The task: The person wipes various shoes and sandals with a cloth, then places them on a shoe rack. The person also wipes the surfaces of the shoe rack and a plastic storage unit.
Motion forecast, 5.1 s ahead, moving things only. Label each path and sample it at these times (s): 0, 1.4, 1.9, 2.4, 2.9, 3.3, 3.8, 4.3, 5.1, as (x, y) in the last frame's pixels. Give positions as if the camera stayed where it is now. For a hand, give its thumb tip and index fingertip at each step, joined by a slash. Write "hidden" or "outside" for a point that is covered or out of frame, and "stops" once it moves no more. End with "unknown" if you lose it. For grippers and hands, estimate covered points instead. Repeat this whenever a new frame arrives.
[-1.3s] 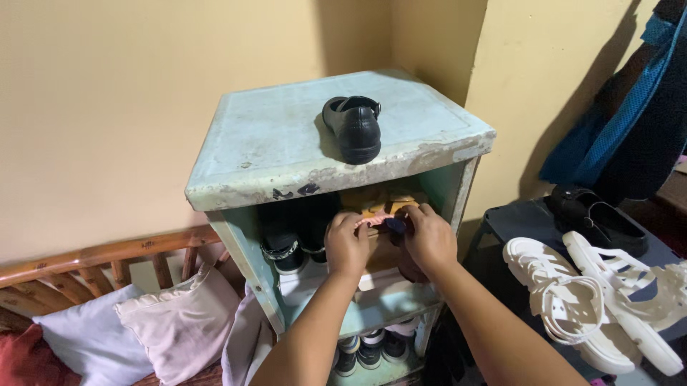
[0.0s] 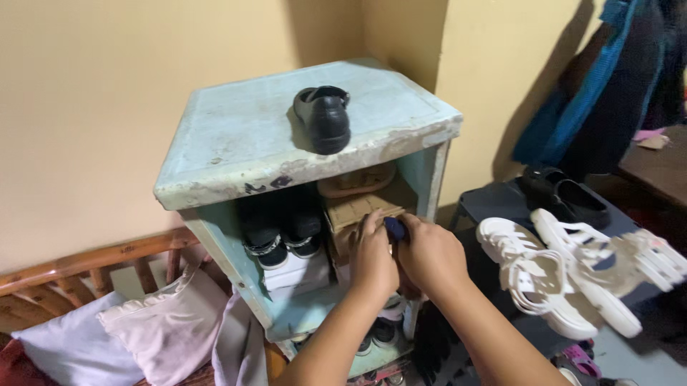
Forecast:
navy, red and brown cloth: (395, 229) (684, 282) (609, 288) (486, 306) (600, 295) (511, 286) (486, 295) (447, 282) (583, 334)
white strappy sandal: (534, 279) (528, 277) (465, 277) (442, 274) (443, 276) (434, 316) (422, 279) (432, 293) (416, 257)
left hand: (393, 240)/(394, 219) (556, 306)/(535, 277) (447, 307)/(452, 286) (436, 314)/(446, 292) (414, 315)/(421, 285) (425, 338)/(433, 299) (415, 308)/(419, 284) (424, 301)/(426, 283) (414, 294)/(405, 264)
right hand: (402, 240)/(402, 221) (645, 290)/outside (586, 303)/(621, 267) (488, 337)/(497, 301) (603, 304)/(607, 283) (508, 319)/(520, 294) (487, 327)/(486, 287) (446, 325)/(440, 274) (566, 332)/(570, 296)

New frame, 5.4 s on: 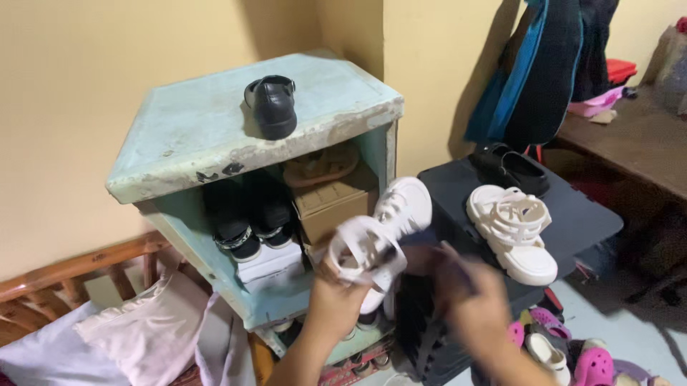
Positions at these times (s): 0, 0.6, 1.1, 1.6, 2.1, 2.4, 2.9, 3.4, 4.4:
navy, red and brown cloth: (435, 266) (460, 211) (569, 225) (563, 247) (535, 216) (573, 226) (650, 241) (560, 273) (483, 313)
white strappy sandal: (378, 241) (387, 279) (376, 232) (424, 191) (435, 189) (437, 189) (446, 187) stops
white strappy sandal: (511, 231) (511, 231) (511, 231) (511, 231) (533, 202) (547, 222) (616, 216) (418, 243) (393, 236)
left hand: (370, 276)/(365, 252) (368, 278)/(359, 256) (365, 261)/(364, 237) (420, 196)/(418, 187) (433, 194)/(434, 190) (438, 194)/(439, 192) (457, 221)/(432, 212) (400, 231)/(429, 235) (364, 235)/(392, 231)
right hand: (441, 265)/(432, 264) (478, 218)/(476, 182) (584, 238)/(597, 230) (546, 256)/(564, 242) (506, 244)/(538, 202) (538, 230)/(567, 211) (595, 232)/(646, 231) (509, 281)/(561, 247) (492, 302)/(473, 307)

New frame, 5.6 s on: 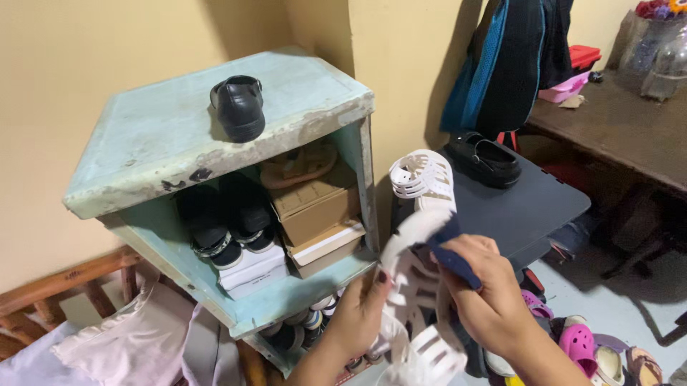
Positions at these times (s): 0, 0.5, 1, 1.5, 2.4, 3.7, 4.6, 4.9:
navy, red and brown cloth: (451, 253) (532, 230) (513, 242) (452, 267) (466, 189) (410, 301) (375, 319) (352, 307)
white strappy sandal: (425, 182) (425, 182) (425, 182) (425, 182) (425, 187) (387, 245) (340, 257) (330, 244)
white strappy sandal: (419, 300) (432, 305) (423, 295) (382, 268) (377, 268) (341, 236) (288, 247) (287, 228)
left hand: (387, 277)/(396, 291) (397, 277)/(418, 286) (388, 268)/(431, 283) (347, 252)/(402, 255) (366, 263)/(385, 260) (322, 260)/(345, 237) (263, 279)/(296, 251) (273, 245)/(291, 239)
right hand: (453, 275)/(438, 255) (537, 212)/(519, 218) (536, 242)/(496, 202) (499, 275)/(491, 271) (428, 167)/(445, 146) (400, 267)/(406, 254) (356, 277)/(350, 269) (341, 262)/(337, 258)

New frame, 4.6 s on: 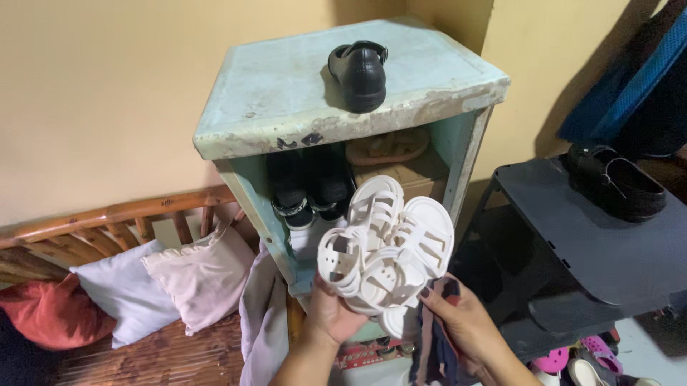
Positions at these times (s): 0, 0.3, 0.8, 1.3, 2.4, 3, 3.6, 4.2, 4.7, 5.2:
navy, red and brown cloth: (435, 338) (413, 316) (371, 210) (355, 199) (360, 196) (387, 220) (646, 317) outside (609, 277) (628, 276)
white strappy sandal: (410, 261) (401, 243) (387, 161) (377, 159) hidden (392, 153) (385, 150) stops
white strappy sandal: (360, 236) (357, 214) (352, 167) hidden hidden hidden hidden hidden hidden hidden
black strap shoe: (613, 183) (613, 183) (613, 183) (613, 183) (613, 183) (613, 183) (613, 183) (597, 198) (609, 218) (532, 323)
left hand: (333, 264)/(368, 244) (344, 230)/(361, 227) (326, 143)/(334, 139) (323, 143)/(328, 141) (356, 131)/(348, 120) (371, 150)/(347, 130) (613, 214)/(604, 193) (635, 251)/(604, 231) (565, 308)/(581, 284) (513, 359)/(499, 340)
right hand: (425, 288)/(417, 276) (411, 267)/(406, 260) (387, 171)/(383, 178) (372, 169)/(372, 169) (377, 154)/(373, 157) (411, 181)/(398, 191) outside outside (629, 281)/(610, 247) (676, 244)/(681, 226)

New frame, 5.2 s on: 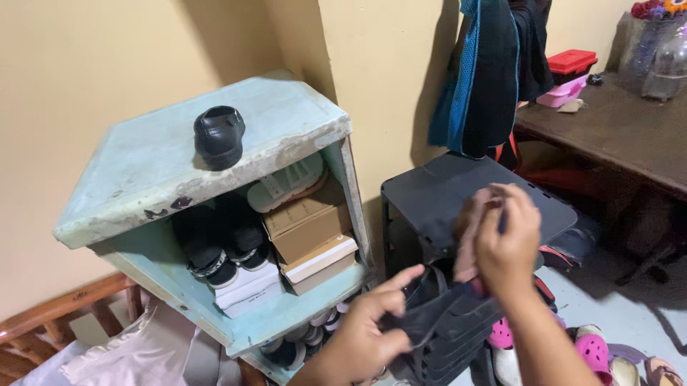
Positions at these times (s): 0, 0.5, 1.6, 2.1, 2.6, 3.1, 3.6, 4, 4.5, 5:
navy, red and brown cloth: (476, 238) (473, 245) (471, 214) (396, 246) (359, 252) (322, 253) (308, 234) (300, 230) (315, 244) (346, 260)
black strap shoe: (429, 300) (408, 261) (355, 255) (328, 265) (316, 254) (298, 216) (295, 202) (293, 197) (299, 201) (299, 201)
black strap shoe: (220, 136) (220, 136) (220, 136) (220, 136) (220, 136) (220, 136) (220, 136) (220, 136) (220, 136) (234, 129)
left hand: (406, 338)/(390, 326) (362, 298)/(341, 236) (327, 283)/(318, 255) (295, 285)/(301, 270) (293, 279)/(276, 251) (290, 229)/(273, 215) (288, 213)/(268, 204) (287, 207)/(263, 196) (277, 224)/(261, 213) (251, 133)/(208, 113)
right hand: (494, 204)/(495, 190) (460, 237)/(460, 225) (434, 279)/(428, 258) (411, 249)/(411, 234) (369, 245)/(361, 239) (340, 260)/(329, 230) (325, 245)/(316, 205) (315, 240)/(307, 202) (327, 247)/(318, 214) (352, 247)/(346, 239)

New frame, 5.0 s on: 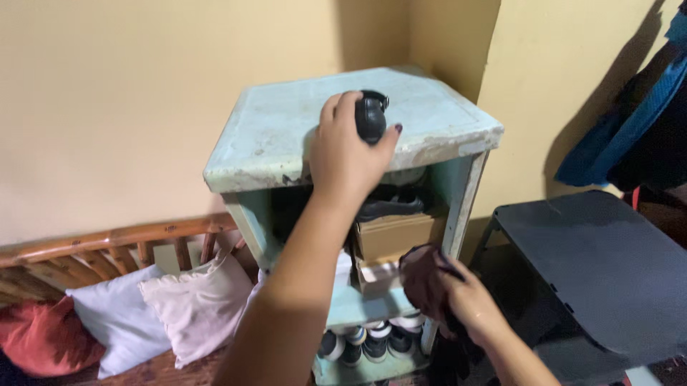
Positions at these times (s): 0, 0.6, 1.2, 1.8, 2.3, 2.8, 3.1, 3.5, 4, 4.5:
navy, red and brown cloth: (427, 282) (514, 255) (516, 302) (467, 312) (482, 289) (424, 340) (411, 332) (388, 290) (365, 265) (358, 255)
black strap shoe: (367, 117) (413, 187) (410, 294) (439, 336) (424, 290) (415, 279) (410, 276) (394, 245) (383, 226) (385, 223)
left hand: (394, 127)/(358, 95) (422, 241)/(389, 217) (398, 336)/(379, 320) (424, 370)/(415, 359) (404, 334)/(386, 325) (403, 317)/(390, 296) (349, 199)/(348, 196) (356, 174)/(348, 165) (331, 134)/(320, 127) (332, 126)/(319, 121)
right hand: (439, 271)/(431, 259) (535, 271)/(522, 260) (545, 292)/(508, 275) (469, 318)/(456, 290) (491, 293)/(480, 315) (414, 299)/(409, 294) (414, 283)/(405, 289) (398, 249)/(388, 256) (382, 230)/(382, 228) (373, 226)/(372, 223)

